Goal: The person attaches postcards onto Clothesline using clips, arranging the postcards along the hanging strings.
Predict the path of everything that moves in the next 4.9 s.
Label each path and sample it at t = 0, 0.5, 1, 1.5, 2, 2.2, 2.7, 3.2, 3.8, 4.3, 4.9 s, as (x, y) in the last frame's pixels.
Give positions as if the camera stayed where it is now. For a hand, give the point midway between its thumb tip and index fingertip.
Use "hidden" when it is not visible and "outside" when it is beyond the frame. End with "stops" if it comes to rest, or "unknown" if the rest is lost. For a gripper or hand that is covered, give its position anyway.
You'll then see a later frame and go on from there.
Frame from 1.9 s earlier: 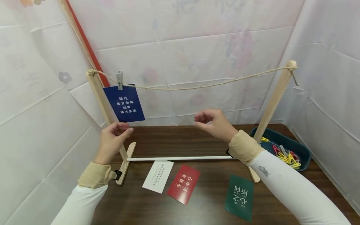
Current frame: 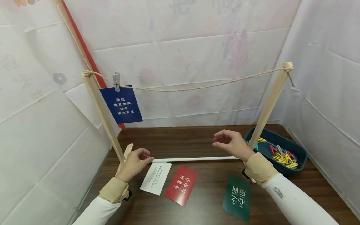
left hand: (146, 157) (148, 165) (150, 175) (153, 179) (152, 180) (151, 181) (150, 183) (148, 177) (149, 172) stops
right hand: (210, 141) (215, 144) (220, 147) (225, 149) (230, 152) (232, 153) (241, 155) (254, 153) (264, 148) (266, 143) (259, 140)

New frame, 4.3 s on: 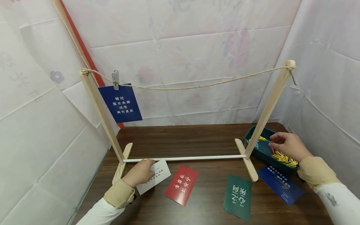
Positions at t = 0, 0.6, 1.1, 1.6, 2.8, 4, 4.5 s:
right hand: (266, 142) (259, 139) (256, 139) (254, 141) (251, 141) (255, 145) (258, 147)

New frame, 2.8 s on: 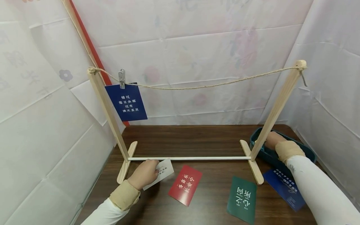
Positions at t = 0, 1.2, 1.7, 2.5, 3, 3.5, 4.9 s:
white postcard: (157, 174) (156, 175) (157, 175) (159, 166) (162, 160) (163, 156) (163, 144)
gray clothes clip: hidden hidden hidden (271, 146) (276, 144) (276, 141) (279, 137)
left hand: (152, 171) (152, 172) (151, 173) (154, 163) (155, 160) (155, 155) (156, 142)
right hand: (257, 142) (262, 147) (265, 149) (268, 149) (272, 143) (270, 140) (275, 138)

